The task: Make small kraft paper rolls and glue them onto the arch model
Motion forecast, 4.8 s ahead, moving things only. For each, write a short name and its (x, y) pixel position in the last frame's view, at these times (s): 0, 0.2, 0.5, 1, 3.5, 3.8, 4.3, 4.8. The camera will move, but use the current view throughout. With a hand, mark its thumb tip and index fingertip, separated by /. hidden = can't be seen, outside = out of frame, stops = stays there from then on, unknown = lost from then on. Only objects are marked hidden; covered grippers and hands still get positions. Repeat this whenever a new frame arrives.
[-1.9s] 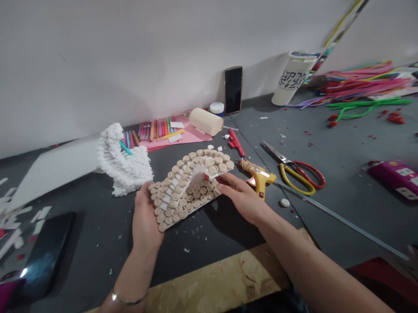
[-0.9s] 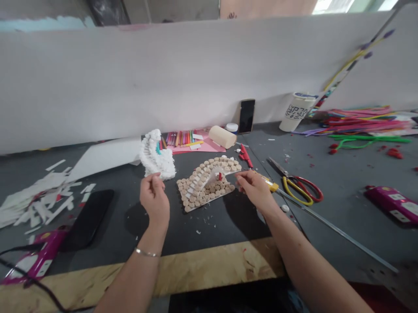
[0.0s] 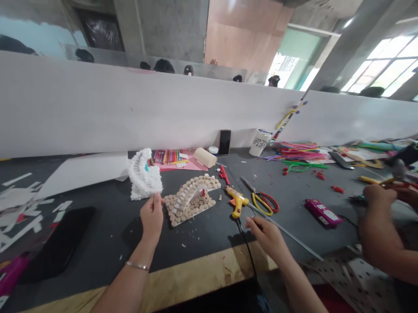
large roll of kraft tissue paper: (205, 157) (205, 157) (205, 157) (203, 151) (244, 180) (226, 186) (211, 191) (215, 196)
square kraft paper sheet: hidden hidden hidden hidden (169, 177) (193, 184) (194, 169) (185, 180)
left hand: (158, 194)/(165, 204) (163, 196)/(168, 208) (167, 200)/(171, 211) (165, 195)/(168, 207) (152, 167)/(152, 176) (198, 155)/(203, 169) (192, 163)/(193, 172) (175, 160)/(177, 167)
right hand: (245, 218)/(248, 231) (243, 206)/(241, 212) (224, 167)/(221, 168) (201, 152)/(203, 150) (255, 161)/(230, 159) (236, 167)/(218, 161) (223, 168)/(206, 174) (223, 174)/(207, 174)

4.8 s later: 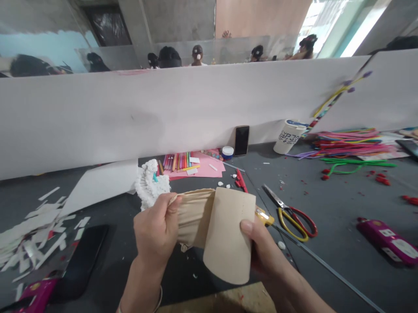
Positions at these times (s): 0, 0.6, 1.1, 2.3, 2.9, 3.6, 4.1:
large roll of kraft tissue paper: (230, 235) (221, 230) (236, 170) (225, 168) stops
square kraft paper sheet: (189, 219) (179, 223) hidden (217, 295) (207, 260) (167, 220) (167, 220)
kraft paper piece: (206, 217) (191, 225) hidden (226, 264) (245, 255) (253, 305) (231, 269)
left hand: (174, 198)/(179, 202) (164, 195)/(168, 198) unknown
right hand: (240, 221)/(219, 203) (229, 218)/(209, 206) (228, 172)/(234, 155) (228, 269)/(235, 280) (255, 244)/(256, 252) (245, 269)/(250, 275) (233, 251)/(233, 248)

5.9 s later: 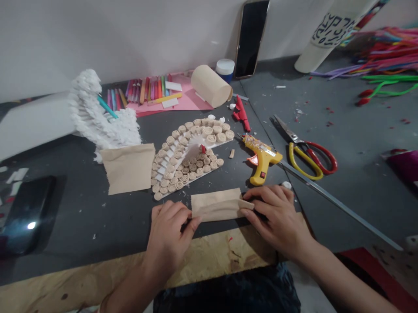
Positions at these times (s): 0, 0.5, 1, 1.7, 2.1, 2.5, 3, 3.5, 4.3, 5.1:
kraft paper piece: (219, 206) (218, 205) (218, 204) (216, 202) (214, 202) (219, 203) (205, 199) (204, 190) (196, 206) (193, 204)
left hand: (198, 215)/(190, 226) (196, 213)/(188, 226) (195, 211)/(188, 225) (237, 246)/(236, 211) (238, 246)/(231, 206) (231, 239)/(219, 202) (198, 204)/(191, 190) (202, 199)/(190, 185) (197, 224)/(193, 207) (189, 238)/(188, 214)
right hand: (243, 209)/(250, 216) (240, 203)/(253, 214) (240, 198)/(252, 210) (240, 198)/(250, 208) (237, 192)/(237, 189) (238, 192)/(238, 196) (233, 194)/(233, 180) (213, 212)/(215, 199) (220, 208)/(224, 205) (199, 193)/(191, 183)

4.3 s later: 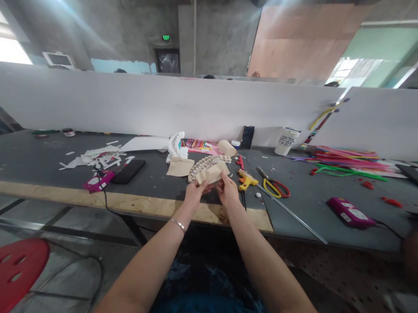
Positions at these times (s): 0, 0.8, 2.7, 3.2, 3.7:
kraft paper piece: (212, 174) (210, 178) (201, 162) (199, 160) (196, 159)
red and yellow handled scissors: (274, 185) (274, 185) (272, 178) (233, 230) hidden
left hand: (211, 180)/(210, 179) (207, 180)/(207, 179) (198, 164)/(203, 159) (198, 158)/(202, 152) (197, 156)/(201, 151)
right hand: (222, 172)/(223, 181) (213, 177)/(210, 175) (267, 165)/(270, 165) (257, 234)/(212, 232) unknown

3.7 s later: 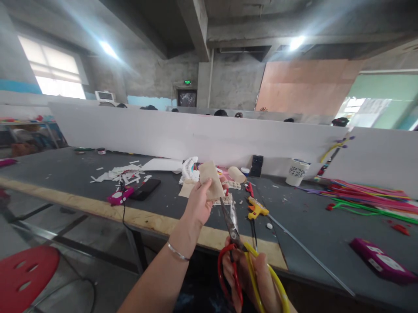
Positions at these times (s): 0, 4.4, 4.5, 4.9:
kraft paper piece: (211, 181) (233, 200) stops
left hand: (212, 178)/(216, 174) (240, 199)/(236, 194) (241, 200)/(236, 195) (232, 193)/(238, 193)

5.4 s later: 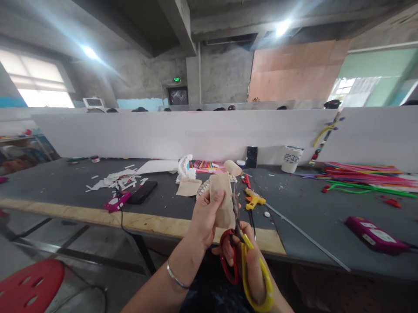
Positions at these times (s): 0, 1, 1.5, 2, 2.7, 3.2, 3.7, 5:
kraft paper piece: (222, 200) (227, 211) (216, 212) (206, 199) (210, 192) (222, 206) (218, 208) (219, 211)
kraft paper piece: hidden hidden hidden hidden (226, 192) (225, 172) stops
red and yellow handled scissors: (244, 248) (249, 243) (262, 213) (268, 204) (273, 196) stops
left hand: (228, 189)/(228, 192) (234, 200)/(232, 204) (219, 196)/(221, 200) (210, 195)/(206, 195) (211, 190)/(209, 193) (216, 201)/(218, 204) (207, 201)/(207, 201) (208, 208)/(210, 212)
right hand: (252, 243)/(232, 232) (259, 237)/(244, 227) (252, 210)/(260, 206) unknown

